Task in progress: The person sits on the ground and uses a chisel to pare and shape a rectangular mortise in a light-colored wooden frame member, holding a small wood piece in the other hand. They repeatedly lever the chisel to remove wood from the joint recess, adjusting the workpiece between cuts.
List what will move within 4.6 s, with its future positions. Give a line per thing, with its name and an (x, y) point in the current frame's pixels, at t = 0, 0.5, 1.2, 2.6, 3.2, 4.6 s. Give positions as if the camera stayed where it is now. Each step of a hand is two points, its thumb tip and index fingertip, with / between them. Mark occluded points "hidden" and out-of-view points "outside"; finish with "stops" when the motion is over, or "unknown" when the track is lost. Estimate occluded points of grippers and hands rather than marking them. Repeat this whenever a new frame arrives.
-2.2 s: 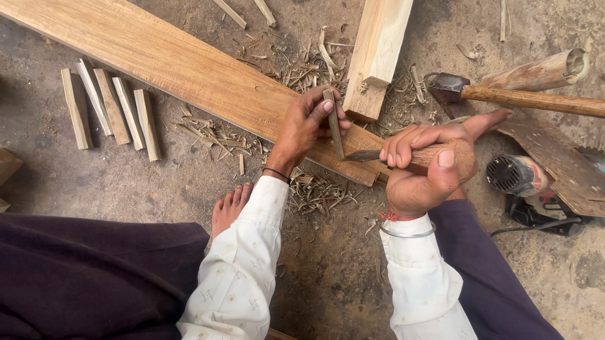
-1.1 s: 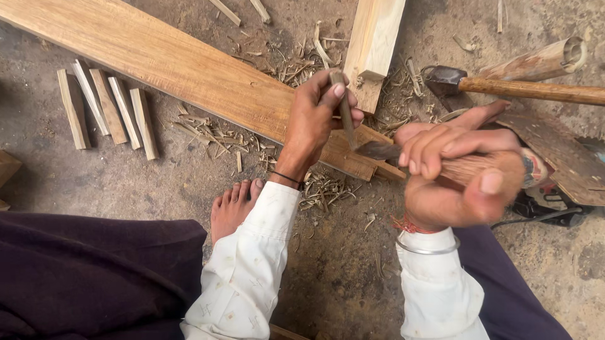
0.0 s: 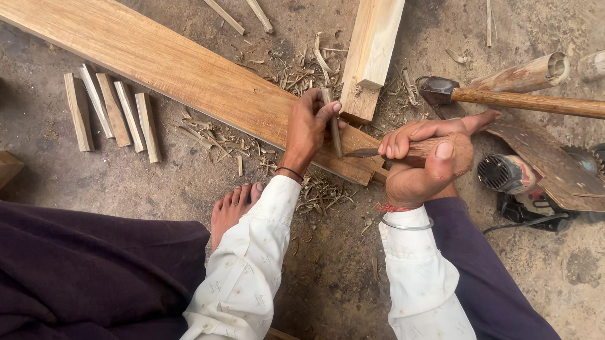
wooden-handled chisel: (408, 152) (390, 172) (399, 150) (401, 166) (420, 145) (406, 153)
whittled wooden peg: (333, 123) (325, 142) (341, 125) (348, 122) (347, 119) (349, 115)
left hand: (338, 102)/(333, 100) (332, 116)/(329, 113) (342, 99)/(338, 97) (357, 107)/(343, 90) (343, 103)/(338, 96) (352, 104)/(342, 92)
right hand: (446, 143)/(418, 136) (423, 165)/(428, 132) (428, 134)/(497, 100) (390, 150)/(393, 149) (427, 118)/(447, 96) (420, 134)/(435, 122)

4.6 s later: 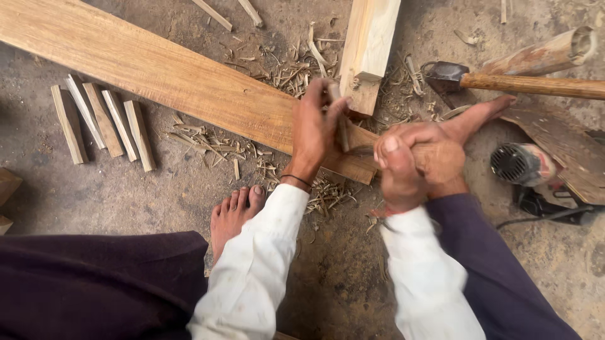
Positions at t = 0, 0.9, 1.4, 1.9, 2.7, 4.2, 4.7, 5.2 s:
wooden-handled chisel: (405, 156) (399, 170) (408, 193) (402, 186) (379, 204) (402, 197) (434, 149) (475, 131)
whittled wooden peg: (339, 117) (320, 119) (283, 54) outside outside outside hidden hidden
squared wooden peg: (140, 135) (140, 135) (140, 135) (140, 135) (142, 116) (349, 88) (357, 121) (358, 121)
left hand: (350, 96)/(339, 84) (319, 88)/(319, 91) (256, 27)/(273, 35) (161, 56)/(154, 49) (144, 115)/(127, 111) (339, 82)/(331, 67) (360, 98)/(366, 87) (362, 99)/(366, 90)
right hand: (421, 134)/(437, 121) (386, 159)/(393, 168) (392, 190)/(398, 196) (387, 197)/(398, 169) (401, 202)/(380, 187) (423, 218)/(402, 188) (441, 150)/(441, 131) (565, 128)/(477, 126)

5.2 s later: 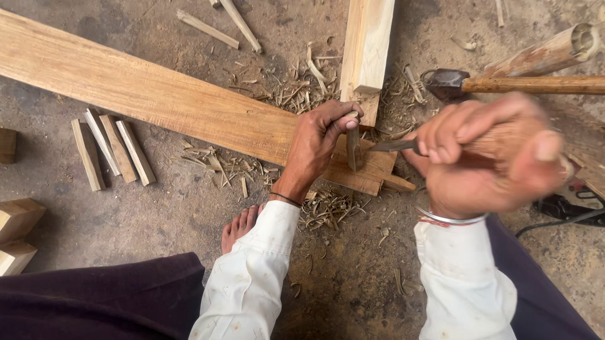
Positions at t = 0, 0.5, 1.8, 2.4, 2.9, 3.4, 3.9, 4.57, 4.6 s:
wooden-handled chisel: (458, 144) (441, 147) (492, 149) (446, 137) (446, 134) (439, 134) (505, 154) (442, 144) (441, 139)
right hand: (541, 137)/(462, 139) (509, 161)/(448, 148) (565, 146)/(492, 138) (517, 143)/(451, 140) (523, 120)/(455, 130) (484, 135)/(438, 141) outside/(519, 140) (506, 137)/(455, 140) (495, 133)/(447, 139)

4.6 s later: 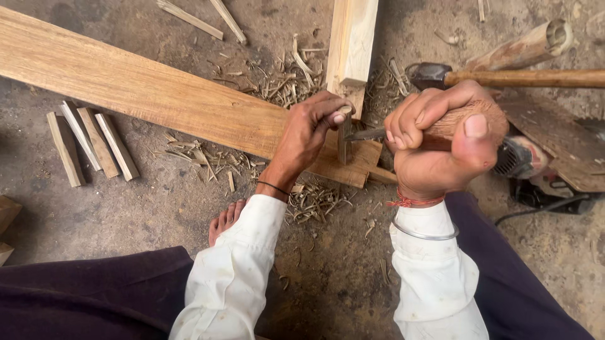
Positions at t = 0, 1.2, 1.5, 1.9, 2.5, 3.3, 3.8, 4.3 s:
wooden-handled chisel: (425, 128) (472, 149) (460, 148) (432, 143) (416, 154) (410, 154) (395, 158) (458, 143)
squared wooden peg: (344, 134) (363, 129) (362, 132) (351, 134) (351, 137) (347, 131) (341, 134) (342, 133)
left hand: (343, 112)/(352, 99) (358, 111)/(370, 103) (364, 116)/(375, 106) (357, 112)/(367, 97) (366, 130)/(366, 114) (363, 109)/(363, 90) (353, 113)/(351, 96) (348, 115)/(351, 100)
right hand: (476, 122)/(431, 128) (496, 151)/(431, 143) (521, 155)/(462, 150) (492, 146)/(437, 146) (461, 145)/(424, 139) (447, 148)/(410, 140) (412, 155)/(388, 150) (528, 147)/(457, 147)

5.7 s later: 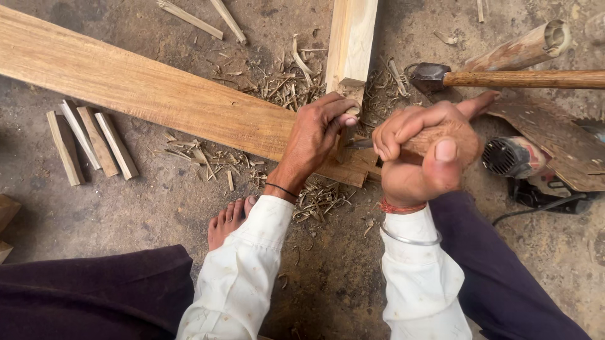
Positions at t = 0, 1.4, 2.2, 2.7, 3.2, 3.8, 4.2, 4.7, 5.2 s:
wooden-handled chisel: (413, 143) (426, 133) (420, 141) (419, 139) (418, 139) (415, 135) (432, 145) (417, 144) (469, 139)
right hand: (458, 147)/(412, 147) (478, 125)/(424, 131) (464, 130)/(414, 134) (466, 136)/(417, 145) (458, 142)/(416, 145) (491, 130)/(432, 128) (504, 156)/(448, 146) (458, 147)/(416, 144) (570, 182)/(473, 150)

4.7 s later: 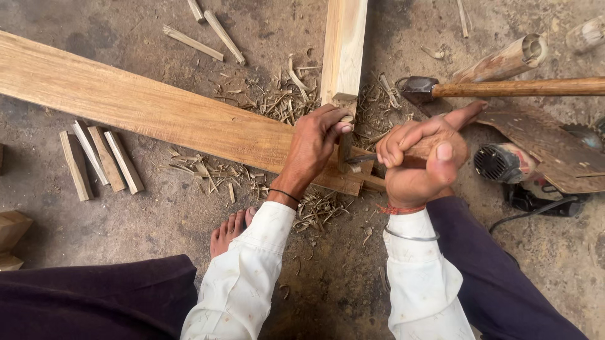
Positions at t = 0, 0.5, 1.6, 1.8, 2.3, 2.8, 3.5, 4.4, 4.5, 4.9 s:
wooden-handled chisel: (406, 152) (449, 145) (409, 146) (467, 148) (396, 165) (401, 146) (477, 147) (413, 139) (462, 146) (451, 152)
right hand: (444, 154)/(406, 153) (540, 181)/(455, 156) (452, 136)/(412, 143) (548, 152)/(467, 149) (439, 158)/(404, 159) (468, 133)/(417, 126) (565, 159)/(470, 146) (474, 149)/(415, 138) (517, 170)/(444, 143) (514, 154)/(441, 153)

